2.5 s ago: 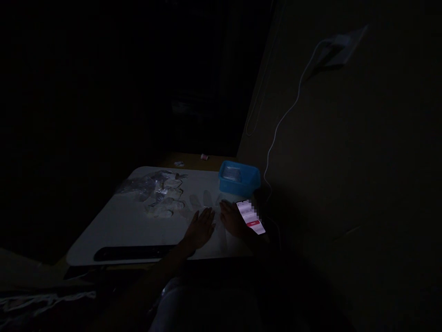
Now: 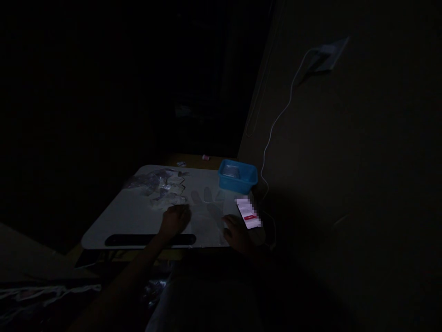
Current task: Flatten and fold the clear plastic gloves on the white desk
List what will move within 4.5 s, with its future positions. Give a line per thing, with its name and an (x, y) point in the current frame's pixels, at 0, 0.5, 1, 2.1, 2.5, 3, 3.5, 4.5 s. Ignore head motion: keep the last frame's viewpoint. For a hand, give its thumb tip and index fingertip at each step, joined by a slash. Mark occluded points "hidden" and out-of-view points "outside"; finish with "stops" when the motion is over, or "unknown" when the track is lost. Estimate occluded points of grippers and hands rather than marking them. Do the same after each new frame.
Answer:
right hand: (225, 230)/(220, 219) (222, 223)/(216, 216) (221, 223)/(216, 216) (219, 218)/(213, 211) (210, 215)/(204, 209) stops

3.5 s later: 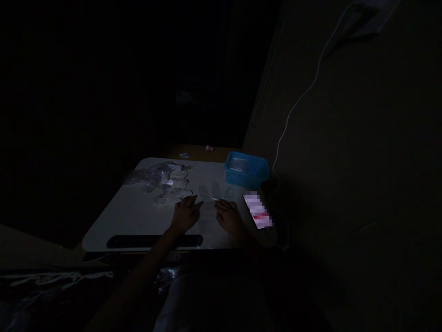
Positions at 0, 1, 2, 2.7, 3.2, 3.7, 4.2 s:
clear plastic glove: (209, 212) (209, 212) (221, 212) (220, 212) (217, 211) (217, 215) (215, 221)
left hand: (197, 210)/(203, 202) (197, 213)/(203, 203) (218, 215)/(223, 206) (225, 215)/(227, 209) (205, 215)/(210, 206) (203, 249)/(211, 235) (204, 247)/(210, 240)
right hand: (218, 214)/(211, 207) (218, 214)/(212, 207) (235, 193)/(235, 189) (232, 193)/(232, 184) (235, 198)/(234, 185) (234, 252)/(228, 232) (234, 245)/(228, 240)

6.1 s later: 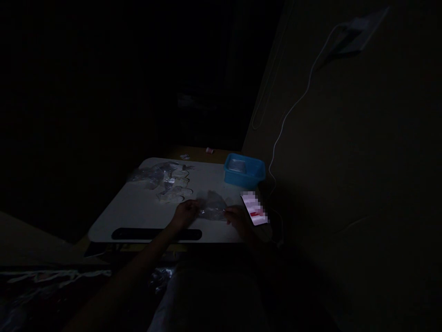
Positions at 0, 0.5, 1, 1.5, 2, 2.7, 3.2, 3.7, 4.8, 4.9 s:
clear plastic glove: (213, 207) (214, 214) (214, 222) (213, 224) (213, 223) (217, 217) (217, 211) stops
left hand: (199, 206)/(198, 206) (200, 221)/(204, 216) (200, 237)/(209, 231) (193, 234)/(203, 229) (199, 230)/(204, 228) (202, 218)/(206, 220) (204, 208)/(204, 213) (200, 216)/(200, 207) (199, 220)/(201, 215) (198, 220)/(200, 214)
right hand: (224, 212)/(223, 215) (228, 223)/(225, 224) (224, 236)/(217, 231) (228, 238)/(216, 232) (230, 231)/(223, 224) (232, 222)/(226, 218) unknown

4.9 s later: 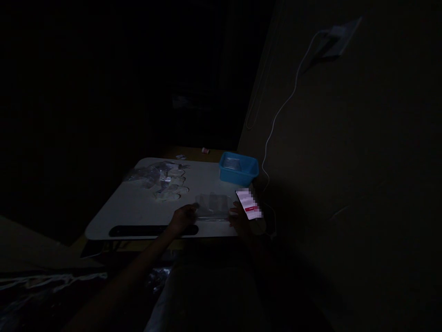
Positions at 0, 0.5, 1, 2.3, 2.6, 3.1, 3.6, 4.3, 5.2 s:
left hand: (194, 216)/(196, 211) (200, 214)/(207, 205) (195, 217)/(202, 212) (211, 213)/(208, 201) (209, 211)/(204, 199) (205, 211)/(203, 199) (207, 210)/(203, 198) (216, 210)/(219, 201) (204, 208)/(202, 197)

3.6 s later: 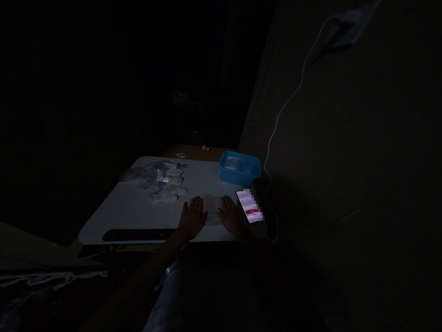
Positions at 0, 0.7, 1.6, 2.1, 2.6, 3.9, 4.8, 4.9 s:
left hand: (206, 212)/(202, 200) (216, 212)/(218, 202) (203, 210)/(201, 198) (203, 210)/(200, 198) (201, 206)/(200, 197) (201, 225)/(208, 213) (219, 216)/(219, 214) (221, 212)/(221, 210)
right hand: (219, 209)/(221, 198) (220, 210)/(221, 199) (220, 207)/(218, 195) (212, 211)/(214, 199) (217, 209)/(220, 198) (217, 209)/(219, 198) (228, 202)/(228, 194) (232, 199)/(230, 193)

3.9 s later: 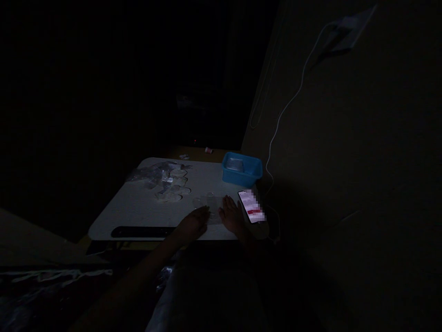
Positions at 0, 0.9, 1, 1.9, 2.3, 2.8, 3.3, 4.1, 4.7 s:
left hand: (203, 225)/(211, 213) (222, 216)/(221, 214) (223, 212)/(223, 210) (203, 207)/(203, 208) (204, 206)/(204, 209) (204, 209)/(203, 213) (199, 208)/(198, 214) (202, 206)/(205, 210) (200, 206)/(201, 203)
right hand: (220, 209)/(222, 199) (230, 203)/(231, 195) (234, 200)/(232, 193) (225, 208)/(224, 207) (225, 207)/(225, 207) (227, 206)/(225, 206) (223, 206)/(224, 207) (224, 205)/(225, 205) (227, 207)/(227, 205)

